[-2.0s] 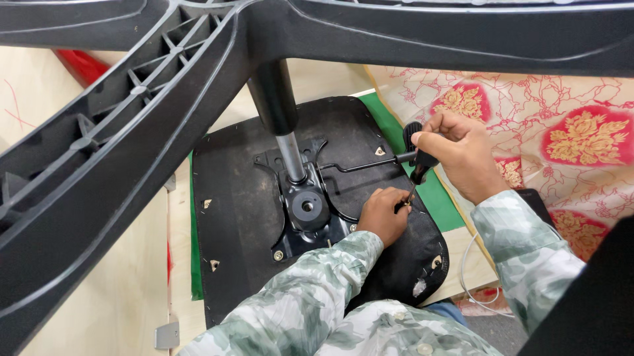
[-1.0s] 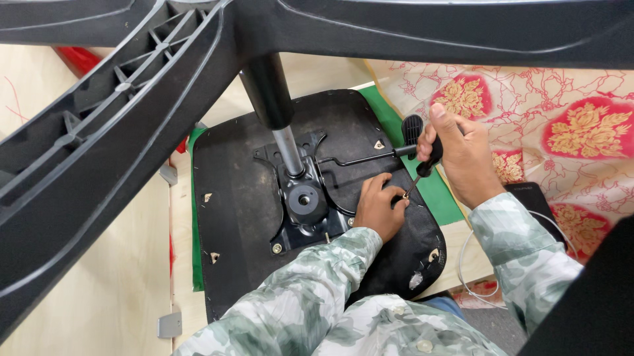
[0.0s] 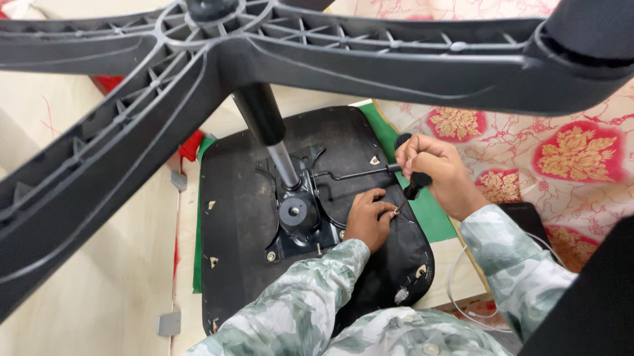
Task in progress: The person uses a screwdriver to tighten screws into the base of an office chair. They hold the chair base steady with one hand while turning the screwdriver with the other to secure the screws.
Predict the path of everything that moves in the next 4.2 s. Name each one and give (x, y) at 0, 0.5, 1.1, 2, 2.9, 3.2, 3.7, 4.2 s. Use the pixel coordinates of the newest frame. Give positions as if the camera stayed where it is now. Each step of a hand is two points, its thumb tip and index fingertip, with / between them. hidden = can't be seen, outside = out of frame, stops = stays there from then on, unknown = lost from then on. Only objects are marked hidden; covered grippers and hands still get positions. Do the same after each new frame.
black-handled screwdriver: (414, 188) (424, 185) (408, 181) (401, 185) (408, 177) (405, 177) (409, 182) (413, 182)
right hand: (410, 159)/(410, 164) (435, 131)/(430, 165) (420, 127)/(405, 162) (398, 159)/(404, 166) (420, 131)/(406, 155) (417, 138)/(398, 151) (409, 152)/(419, 157) (414, 143)/(398, 157)

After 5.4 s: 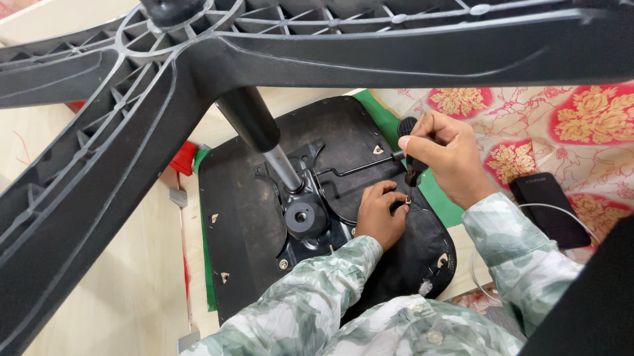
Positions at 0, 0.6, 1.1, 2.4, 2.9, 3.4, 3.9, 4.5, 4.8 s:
right hand: (407, 143)/(419, 151) (405, 133)/(390, 154) (429, 125)/(414, 144) (406, 127)/(403, 160) (428, 124)/(409, 141) (409, 146)/(419, 151) (407, 133)/(387, 142) (415, 125)/(395, 137) (410, 131)/(400, 137)

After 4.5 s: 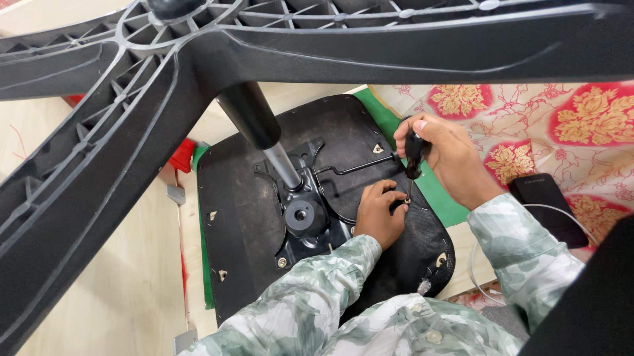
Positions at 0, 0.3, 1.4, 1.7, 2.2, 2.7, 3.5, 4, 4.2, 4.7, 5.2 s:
right hand: (422, 122)/(401, 135) (417, 129)/(407, 135) (426, 107)/(416, 143) (435, 116)/(414, 131) (407, 138)/(397, 147) (395, 142)/(410, 149) (397, 128)/(396, 157) (424, 122)/(399, 138) (417, 125)/(401, 136) (409, 139)/(421, 143) (420, 145)/(411, 137)

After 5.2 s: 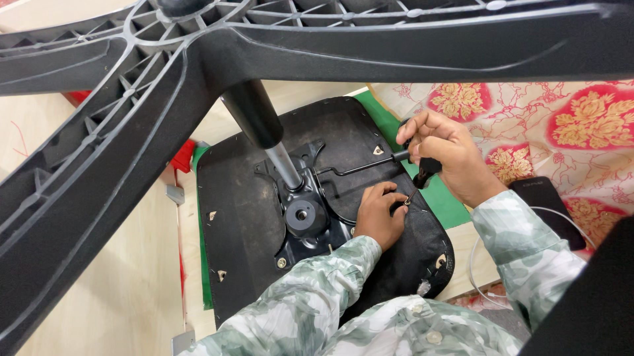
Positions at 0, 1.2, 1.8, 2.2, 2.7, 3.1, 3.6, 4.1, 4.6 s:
black-handled screwdriver: (423, 176) (413, 172) (410, 180) (418, 183) (412, 179) (414, 170) (410, 167) (418, 177) (418, 176)
right hand: (420, 147)/(412, 139) (423, 128)/(405, 139) (406, 147)/(400, 152) (416, 152)/(399, 151) (403, 140)/(391, 155) (421, 126)/(408, 143) (410, 126)/(406, 133) (419, 144)/(412, 144) (430, 121)/(419, 149)

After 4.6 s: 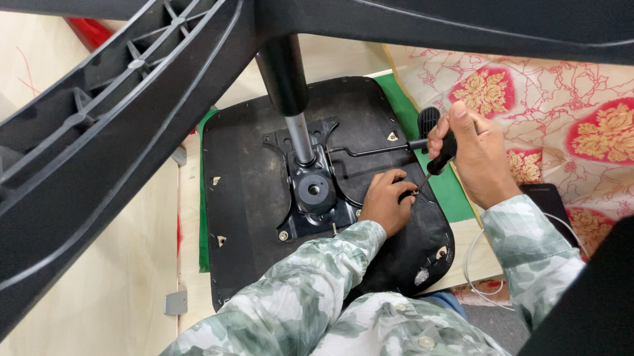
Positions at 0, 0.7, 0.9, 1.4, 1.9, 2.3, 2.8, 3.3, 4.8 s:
black-handled screwdriver: (438, 163) (429, 164) (434, 163) (431, 160) (426, 162) (440, 165) (430, 162) (420, 161) (430, 158)
right hand: (461, 107)/(442, 136) (431, 129)/(440, 137) (440, 128)/(441, 135) (441, 109)/(432, 134) (430, 136)/(427, 135) (449, 131)/(442, 133) (426, 107)/(424, 138) (429, 122)/(410, 136) (449, 113)/(429, 124)

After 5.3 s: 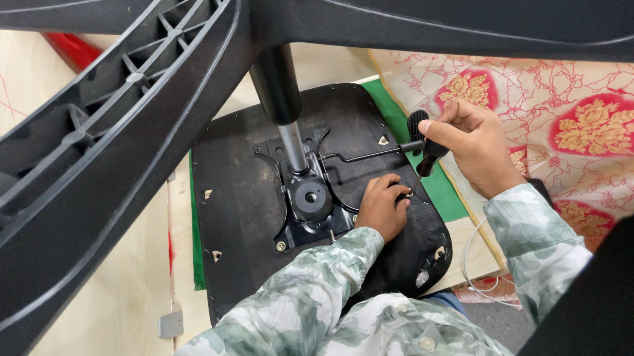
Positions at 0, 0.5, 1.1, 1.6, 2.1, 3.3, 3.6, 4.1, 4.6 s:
right hand: (426, 125)/(438, 133) (424, 132)/(416, 130) (434, 113)/(422, 139) (431, 118)/(420, 130) (431, 120)/(428, 127) (434, 117)/(430, 125) (433, 126)/(440, 132) (434, 111)/(422, 143) (451, 110)/(427, 123)

